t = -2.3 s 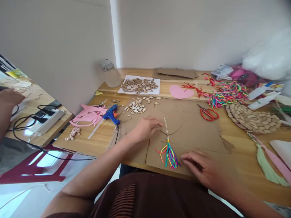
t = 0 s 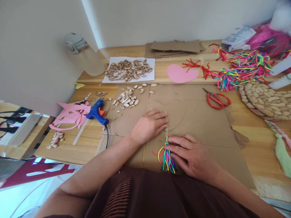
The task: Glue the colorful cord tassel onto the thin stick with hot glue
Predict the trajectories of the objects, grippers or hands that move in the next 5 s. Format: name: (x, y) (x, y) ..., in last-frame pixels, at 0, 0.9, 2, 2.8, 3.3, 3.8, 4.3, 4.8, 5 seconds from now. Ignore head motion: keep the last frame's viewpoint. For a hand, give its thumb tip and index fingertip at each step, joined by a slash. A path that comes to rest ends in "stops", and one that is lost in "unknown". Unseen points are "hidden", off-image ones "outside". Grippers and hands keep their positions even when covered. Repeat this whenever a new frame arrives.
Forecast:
rainbow cord tassel with white stem: (167, 155) (167, 154) (167, 155) (169, 155) (164, 147) (170, 153) stops
right hand: (174, 152)/(165, 148) (174, 153)/(166, 148) (174, 153)/(166, 148) (176, 140)/(169, 142) (172, 141)/(166, 140) (169, 158)/(161, 158) (161, 159)/(164, 159) stops

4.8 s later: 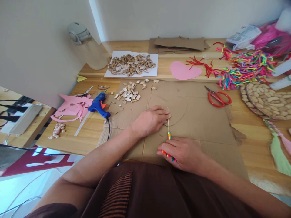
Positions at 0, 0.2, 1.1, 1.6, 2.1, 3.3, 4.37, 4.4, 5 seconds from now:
left hand: (167, 120)/(172, 117) (168, 121)/(172, 117) (167, 121)/(172, 117) (169, 121)/(172, 117) (167, 120)/(172, 118) (170, 129)/(171, 117) (169, 121)/(172, 118) stops

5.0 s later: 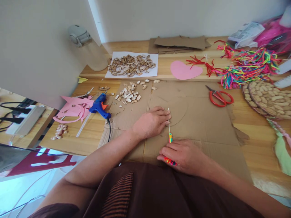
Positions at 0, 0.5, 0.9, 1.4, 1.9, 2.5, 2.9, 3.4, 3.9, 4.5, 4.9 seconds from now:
left hand: (170, 122)/(172, 118) (168, 120)/(172, 118) (165, 119)/(172, 117) (172, 124)/(173, 117) (173, 124)/(173, 118) (173, 123)/(173, 118) (169, 120)/(172, 118) (166, 119)/(172, 117) (167, 119)/(172, 117) (172, 126)/(173, 117) (172, 128)/(172, 117)

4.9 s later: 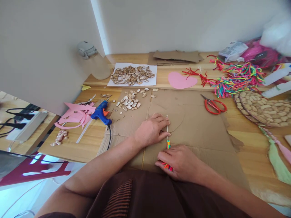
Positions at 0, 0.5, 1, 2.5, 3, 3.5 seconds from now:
left hand: (171, 134)/(171, 124) (171, 134)/(173, 118) (169, 133)/(173, 114) (169, 133)/(173, 117) stops
right hand: (159, 163)/(165, 163) (181, 167)/(174, 156) (180, 137)/(179, 139) (218, 143)/(211, 142) unknown

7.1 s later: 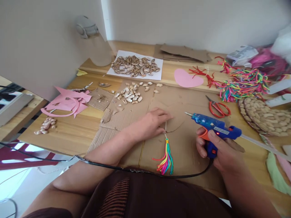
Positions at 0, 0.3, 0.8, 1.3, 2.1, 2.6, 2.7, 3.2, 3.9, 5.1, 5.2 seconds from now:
blue hot glue gun: (214, 128) (204, 136) (198, 144) (197, 145) (202, 146) (197, 145) (196, 145) stops
left hand: (165, 131)/(175, 116) (167, 131)/(172, 121) (167, 133)/(171, 120) stops
right hand: (207, 130)/(199, 133) (198, 139)/(193, 140) (190, 147)/(190, 150) (189, 151)/(191, 154) (198, 160)/(193, 152) (192, 155)/(190, 153) (192, 155)/(190, 152) (191, 154)/(189, 153) (190, 154)/(189, 151) (189, 151)/(188, 149) (189, 150)/(189, 148)

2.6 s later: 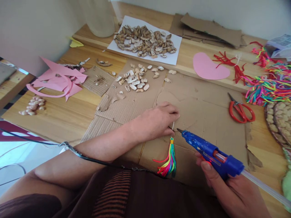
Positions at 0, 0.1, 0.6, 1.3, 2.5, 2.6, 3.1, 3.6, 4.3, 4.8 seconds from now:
rainbow cord tassel with white stem: (170, 159) (171, 159) (171, 159) (170, 159) (170, 159) (170, 159) (170, 159) (170, 160) (179, 174) (178, 189)
blue hot glue gun: (211, 154) (210, 154) (209, 154) (208, 153) (209, 153) (209, 153) (208, 152) (209, 152) (255, 127) (222, 105)
left hand: (172, 133)/(178, 120) (172, 133)/(178, 120) (173, 133)/(178, 119) (172, 133)/(178, 119) (172, 133)/(178, 120) (172, 133)/(178, 119) (171, 134)/(178, 119) (171, 133)/(178, 119) (192, 127)/(192, 123) (208, 133)/(196, 128)
right hand: (202, 165)/(198, 159) (202, 164)/(198, 159) (202, 164)/(197, 160) (200, 164)/(197, 157) (200, 160)/(198, 156) (200, 159)/(198, 155) (199, 159)/(197, 155) (201, 161)/(203, 164) (228, 136)/(227, 149) unknown

